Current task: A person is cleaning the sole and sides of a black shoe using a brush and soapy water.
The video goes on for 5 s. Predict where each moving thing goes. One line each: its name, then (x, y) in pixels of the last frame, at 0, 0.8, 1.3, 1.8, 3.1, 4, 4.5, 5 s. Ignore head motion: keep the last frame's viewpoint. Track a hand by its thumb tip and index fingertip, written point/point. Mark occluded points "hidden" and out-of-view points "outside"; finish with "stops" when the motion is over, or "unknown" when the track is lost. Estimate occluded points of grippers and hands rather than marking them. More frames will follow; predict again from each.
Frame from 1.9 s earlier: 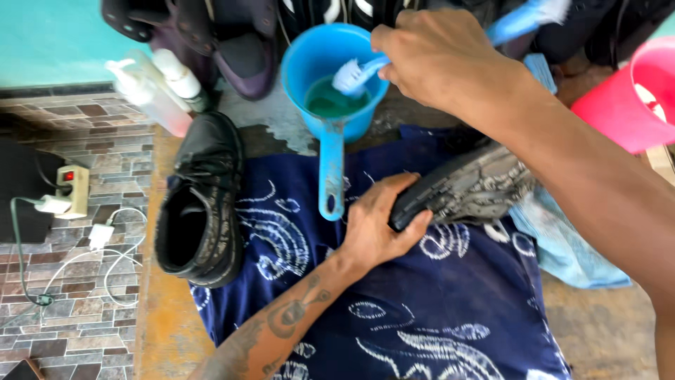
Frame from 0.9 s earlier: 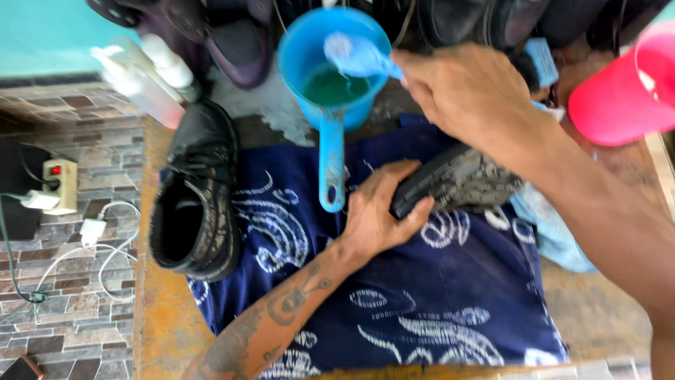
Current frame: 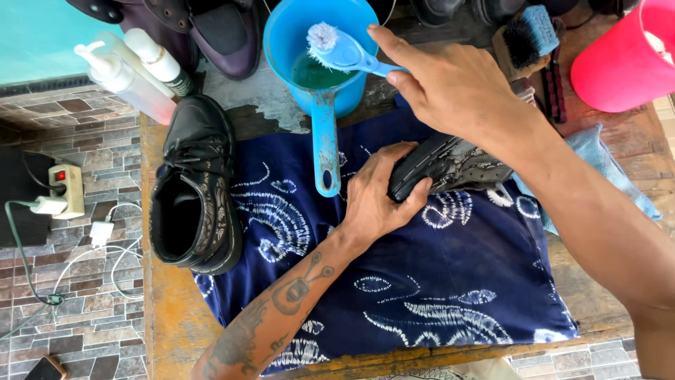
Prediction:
blue scrub brush with white bristles: (364, 61) (365, 66) (364, 63) (548, 128) (419, 202) (461, 149) (417, 179) (463, 136)
black shoe with paisley pattern: (454, 164) (458, 166) (463, 167) (469, 150) (479, 140) (458, 126) (462, 123) (453, 128)
left hand: (425, 179)/(412, 148) (425, 179)/(411, 148) (432, 185)/(412, 149) (434, 190)/(413, 145) (420, 202)/(409, 147) (419, 189)/(390, 141) (408, 190)/(383, 141) (419, 188)/(392, 140)
right hand: (398, 78)/(374, 32) (400, 93)/(375, 62) (393, 99)/(369, 61) (532, 159)/(558, 127) (439, 229)/(424, 199) (474, 191)/(473, 199) (431, 217)/(422, 181) (463, 176)/(471, 136)

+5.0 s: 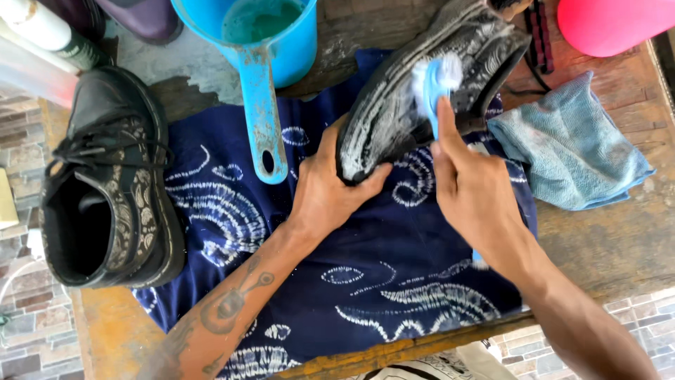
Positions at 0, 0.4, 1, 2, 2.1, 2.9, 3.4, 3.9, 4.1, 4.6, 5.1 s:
blue scrub brush with white bristles: (435, 102) (428, 121) (468, 91) (415, 120) (417, 120) (496, 48) (426, 131) (443, 107) (458, 92) (398, 163) (406, 144)
black shoe with paisley pattern: (422, 93) (433, 102) (435, 120) (438, 105) (444, 103) (445, 107) (460, 92) (459, 94) (438, 113) (451, 97) (451, 97)
left hand: (386, 170)/(350, 113) (388, 182)/(361, 119) (388, 181)/(371, 126) (386, 184)/(359, 117) (388, 182)/(362, 117) (393, 167)/(374, 116) (390, 171)/(373, 122) (387, 164)/(372, 117) (387, 162)/(375, 117) (383, 169)/(371, 118) (383, 164)/(364, 116)
right hand: (437, 152)/(444, 102) (440, 178)/(439, 118) (486, 139)/(479, 83) (464, 167)/(423, 118) (466, 163)/(432, 122) (512, 94)/(498, 48) (465, 175)/(439, 134) (473, 146)/(452, 113) (487, 127)/(461, 124) (443, 192)/(410, 161) (443, 178)/(417, 149)

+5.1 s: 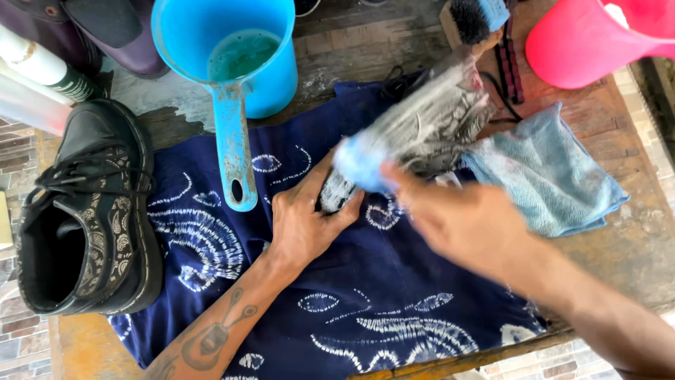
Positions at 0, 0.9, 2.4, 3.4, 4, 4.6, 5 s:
blue scrub brush with white bristles: (376, 172) (477, 69) (381, 149) (389, 141) (425, 103) (353, 187) (401, 131)
black shoe with paisley pattern: (417, 129) (414, 136) (409, 128) (409, 128) (396, 139) (411, 127) (410, 126)
right hand: (412, 205)/(385, 177) (497, 108)/(485, 68) (411, 185)/(393, 149) (413, 176)/(399, 139) (445, 147)/(428, 111) (390, 219)/(364, 185) (420, 174)/(410, 130)

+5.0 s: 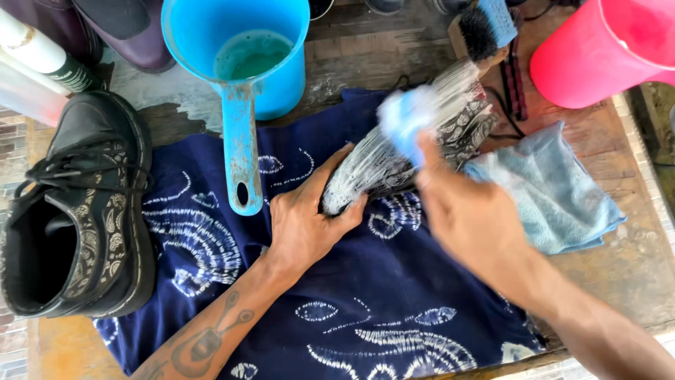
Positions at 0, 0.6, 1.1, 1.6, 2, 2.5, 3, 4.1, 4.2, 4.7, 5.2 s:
blue scrub brush with white bristles: (412, 139) (342, 210) (371, 162) (368, 177) (338, 217) (389, 158) (397, 150) (370, 167) (334, 212) (345, 209) (346, 205)
black shoe with paisley pattern: (422, 135) (421, 136) (410, 133) (407, 135) (406, 137) (409, 137) (419, 134) (413, 136) (417, 135) stops
left hand: (359, 193)/(345, 148) (363, 197)/(343, 152) (357, 203)/(333, 151) (354, 201)/(330, 148) (340, 213)/(329, 157) (348, 211)/(329, 158) (351, 209)/(332, 155) (350, 209)/(331, 157) (348, 213)/(331, 157) (348, 218)/(330, 162) (343, 217)/(330, 159)
right hand: (429, 184)/(421, 138) (384, 237)/(352, 210) (400, 200)/(384, 160) (404, 209)/(386, 170) (391, 251)/(346, 219) (411, 193)/(401, 156) (415, 189)/(408, 147) (405, 200)/(378, 172) (383, 242)/(343, 212) (391, 235)/(355, 210) (385, 229)/(356, 202)

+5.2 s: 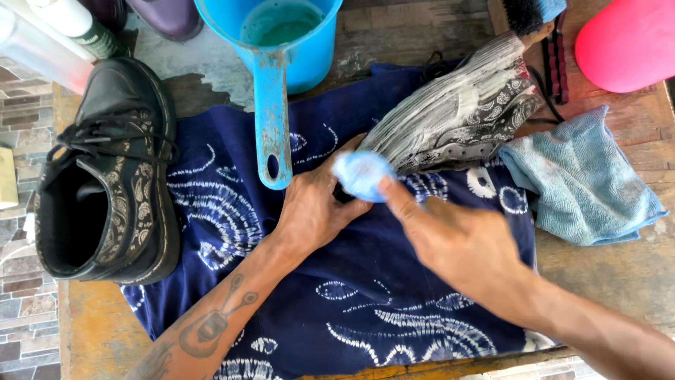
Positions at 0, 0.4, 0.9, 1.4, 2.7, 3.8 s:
blue scrub brush with white bristles: (374, 184) (368, 181) (375, 174) (382, 167) (489, 80) (434, 123)
black shoe with paisley pattern: (454, 111) (449, 114) (450, 110) (450, 112) (433, 126) (454, 109)
right hand: (414, 211)/(386, 181) (403, 213)/(383, 177) (406, 207)/(387, 174) (407, 204)/(395, 167) (490, 123)/(497, 73) (453, 165)/(444, 118)

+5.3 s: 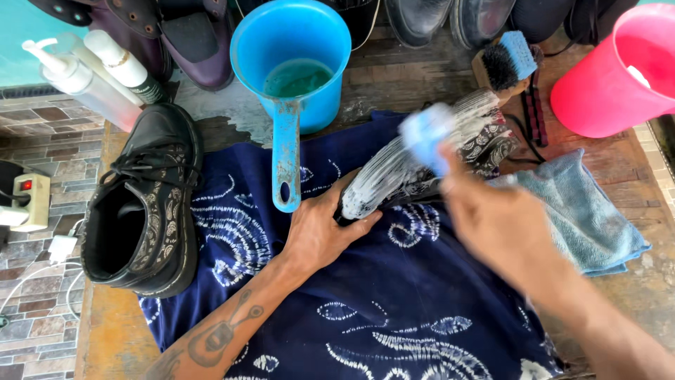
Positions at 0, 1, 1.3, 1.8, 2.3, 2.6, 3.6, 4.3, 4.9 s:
blue scrub brush with white bristles: (435, 151) (488, 116) (398, 185) (422, 157) (366, 170) (373, 165) (460, 125) (362, 212) (445, 135)
black shoe with paisley pattern: (443, 151) (429, 160) (440, 153) (437, 154) (426, 158) (426, 158) (424, 163) (436, 154) (419, 164)
blue plastic water scoop: (290, 69) (290, 69) (290, 69) (290, 69) (277, 80) (269, 84) (274, 92) stops
left hand: (376, 215)/(360, 167) (376, 217)/(360, 170) (378, 218)/(359, 168) (378, 216)/(357, 167) (292, 204)/(319, 181) (193, 195)/(232, 165) (377, 214)/(360, 173) (374, 223)/(360, 179) (373, 212)/(356, 170)
right hand: (452, 191)/(439, 154) (497, 155)/(494, 117) (421, 220)/(408, 183) (441, 197)/(431, 155) (395, 211)/(375, 170) (398, 205)/(379, 162) (470, 165)/(466, 125) (415, 241)/(372, 212) (456, 175)/(451, 134)

